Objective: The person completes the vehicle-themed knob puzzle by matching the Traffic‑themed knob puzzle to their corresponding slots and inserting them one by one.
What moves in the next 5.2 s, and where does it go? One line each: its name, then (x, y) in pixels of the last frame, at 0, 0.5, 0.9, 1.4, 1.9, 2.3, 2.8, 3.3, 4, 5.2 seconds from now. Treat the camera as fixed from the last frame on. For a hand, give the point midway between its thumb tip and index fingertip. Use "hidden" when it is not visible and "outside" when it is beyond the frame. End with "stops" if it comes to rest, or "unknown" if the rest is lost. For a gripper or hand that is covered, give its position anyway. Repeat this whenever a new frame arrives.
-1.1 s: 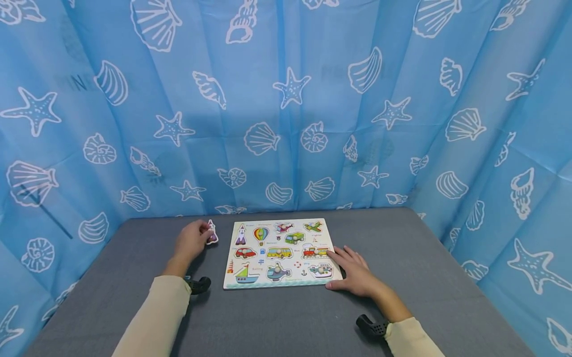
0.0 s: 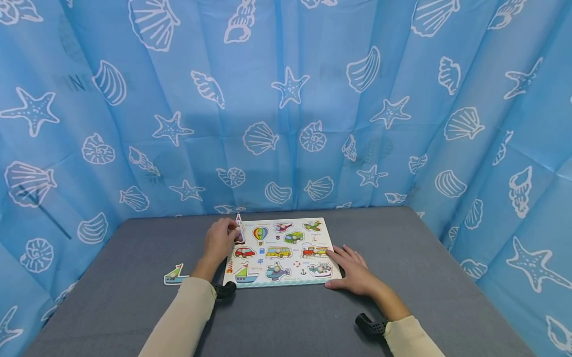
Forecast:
green and blue sailboat puzzle piece: (175, 276) (175, 276) (175, 276) (175, 276) (175, 276) (175, 276) (175, 276) (175, 276) (178, 276) (195, 273)
left hand: (243, 229) (246, 231) (247, 235) (245, 233) (233, 242) (221, 251) (200, 263) (186, 273) (181, 277) (198, 273)

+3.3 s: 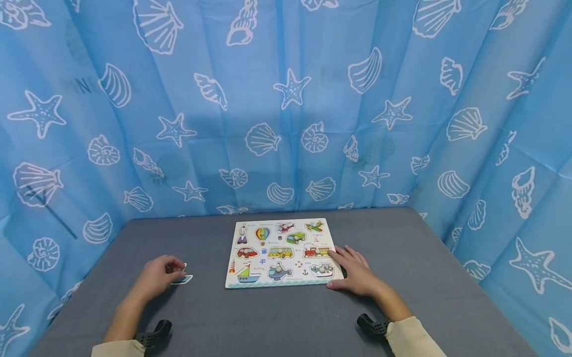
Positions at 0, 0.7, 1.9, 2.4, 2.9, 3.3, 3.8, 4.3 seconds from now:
green and blue sailboat puzzle piece: (181, 277) (181, 275) (198, 273) (218, 273) (237, 276) (245, 275) stops
left hand: (189, 273) (184, 277) (200, 273) (220, 273) (239, 277) (247, 276) (251, 275) (252, 275)

